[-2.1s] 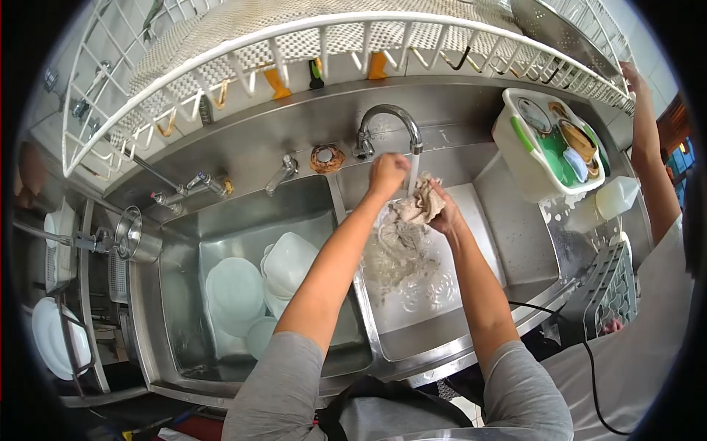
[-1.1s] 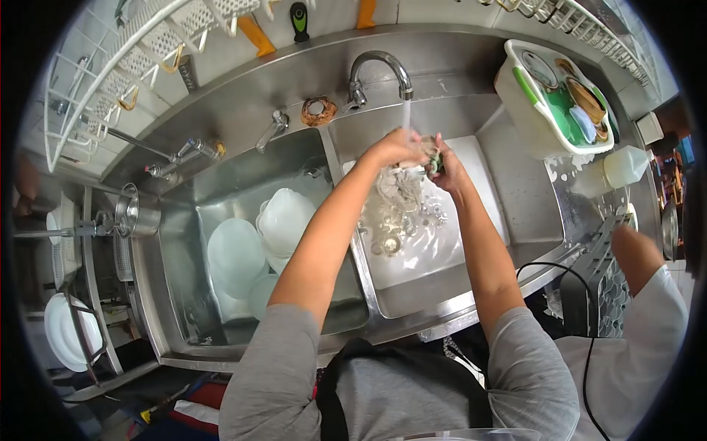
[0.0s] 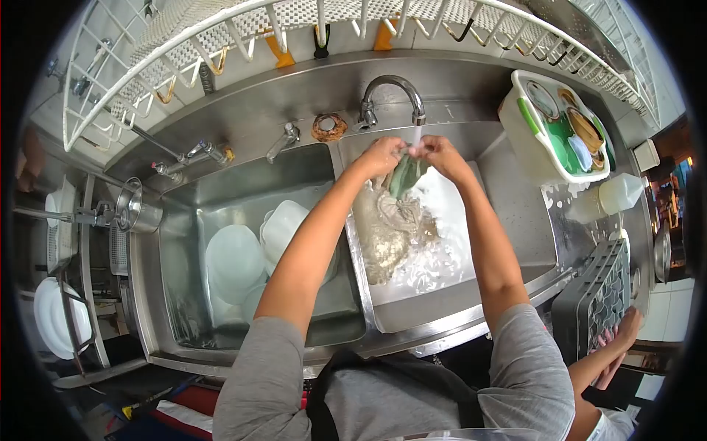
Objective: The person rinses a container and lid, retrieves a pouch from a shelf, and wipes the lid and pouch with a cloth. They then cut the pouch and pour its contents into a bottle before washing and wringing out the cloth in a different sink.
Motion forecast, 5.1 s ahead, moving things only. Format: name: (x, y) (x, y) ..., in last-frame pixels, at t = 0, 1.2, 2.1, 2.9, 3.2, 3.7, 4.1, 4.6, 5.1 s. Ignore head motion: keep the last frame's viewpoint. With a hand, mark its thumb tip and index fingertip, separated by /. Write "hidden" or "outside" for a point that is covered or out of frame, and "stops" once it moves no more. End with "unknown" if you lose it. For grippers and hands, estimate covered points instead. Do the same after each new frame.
green and beige cloth: (405, 172) (403, 169) (415, 166) (393, 157) (417, 161) (411, 173) (415, 178) (407, 205) (403, 220)
left hand: (402, 154)/(401, 149) (432, 160)/(426, 160) (408, 190)/(380, 154) (376, 158)/(399, 156) (428, 150)/(419, 150) (364, 131)/(365, 139) (381, 117)/(378, 120) (423, 205)/(414, 192) (401, 199)/(411, 204)
right hand: (409, 157)/(416, 157) (399, 151)/(397, 155) (419, 144)/(415, 144) (416, 148)/(401, 148) (434, 164)/(410, 169) (425, 166)/(410, 158) (428, 176)/(415, 165) (415, 199)/(396, 202) (413, 205)/(414, 205)

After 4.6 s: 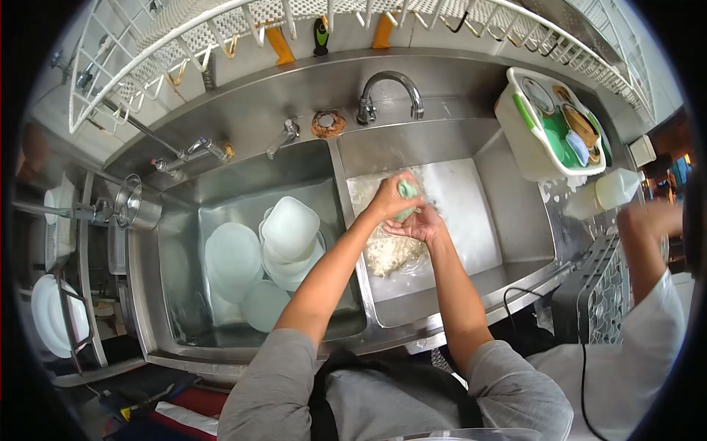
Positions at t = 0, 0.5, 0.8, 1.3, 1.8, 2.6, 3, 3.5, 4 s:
green and beige cloth: (407, 198) (403, 214) (419, 245) (407, 212) (396, 249) (378, 284) outside outside outside
left hand: (422, 197)/(414, 185) (400, 194)/(410, 198) (423, 234)/(428, 228) (410, 190)/(415, 198) (414, 251)/(408, 253) (372, 291)/(394, 272) outside outside outside
right hand: (414, 193)/(396, 196) (412, 198)/(413, 198) (434, 203)/(405, 219) (419, 200)/(420, 201) (376, 273)/(380, 271) (378, 293)/(384, 289) outside outside outside

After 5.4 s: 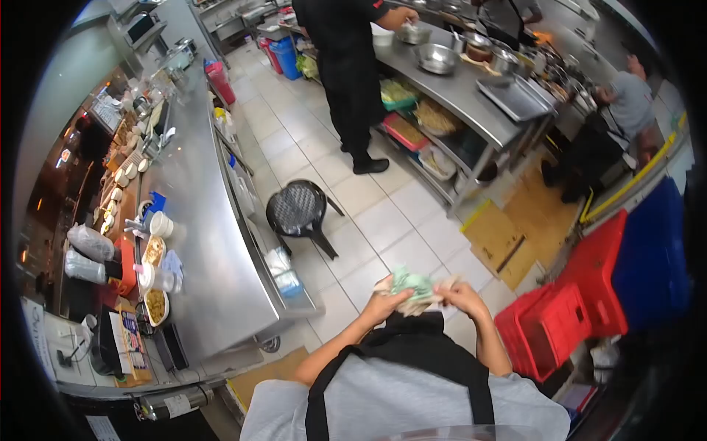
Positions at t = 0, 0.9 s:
green and beige cloth: (409, 290) (297, 111)
left hand: (411, 294)/(411, 281) (285, 114)/(282, 107)
right hand: (436, 291)/(444, 303) (316, 98)/(315, 97)

